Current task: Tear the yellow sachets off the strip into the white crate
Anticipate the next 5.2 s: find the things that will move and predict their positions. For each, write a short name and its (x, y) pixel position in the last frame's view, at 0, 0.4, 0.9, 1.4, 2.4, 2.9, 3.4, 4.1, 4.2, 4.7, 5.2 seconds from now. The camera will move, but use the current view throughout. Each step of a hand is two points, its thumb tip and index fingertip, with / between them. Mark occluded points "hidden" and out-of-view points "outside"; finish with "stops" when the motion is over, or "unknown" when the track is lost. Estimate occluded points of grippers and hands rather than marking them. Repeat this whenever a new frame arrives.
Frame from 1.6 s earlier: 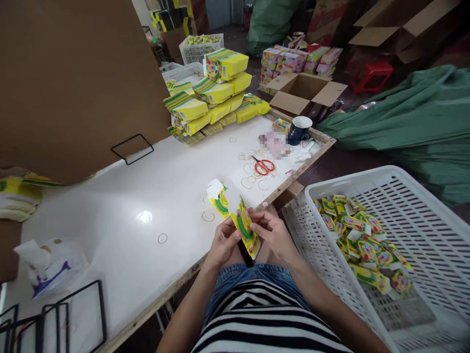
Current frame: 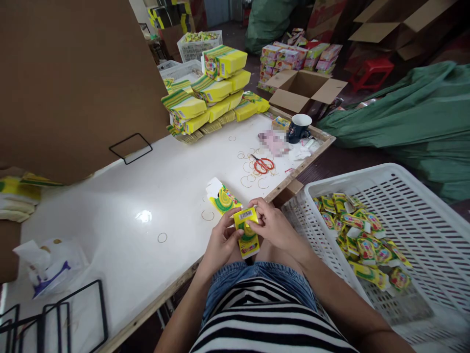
yellow printed carton sachet: (247, 232) (251, 234) (262, 230) (262, 234) hidden hidden hidden hidden hidden hidden hidden
yellow printed carton sachet: (222, 198) (222, 198) (222, 198) (222, 198) (221, 197) (221, 197) (233, 218) (236, 214) (237, 215) (244, 228) (245, 230)
left hand: (246, 230)/(242, 210) (250, 231)/(244, 214) (260, 227)/(255, 208) (262, 229)/(255, 211) (236, 222)/(239, 215) (236, 222)/(240, 217) (225, 220)/(230, 211) (232, 215)/(233, 215) (234, 214)/(233, 213) (240, 232)/(233, 211) (242, 229)/(238, 211)
right hand: (249, 221)/(246, 210) (256, 214)/(251, 214) (266, 214)/(266, 208) (261, 219)/(261, 214) (235, 202)/(231, 197) (237, 204)/(233, 197) (240, 212)/(241, 210) (239, 220)/(239, 217) (240, 217)/(242, 220) (248, 219)/(242, 212) (252, 213)/(242, 213)

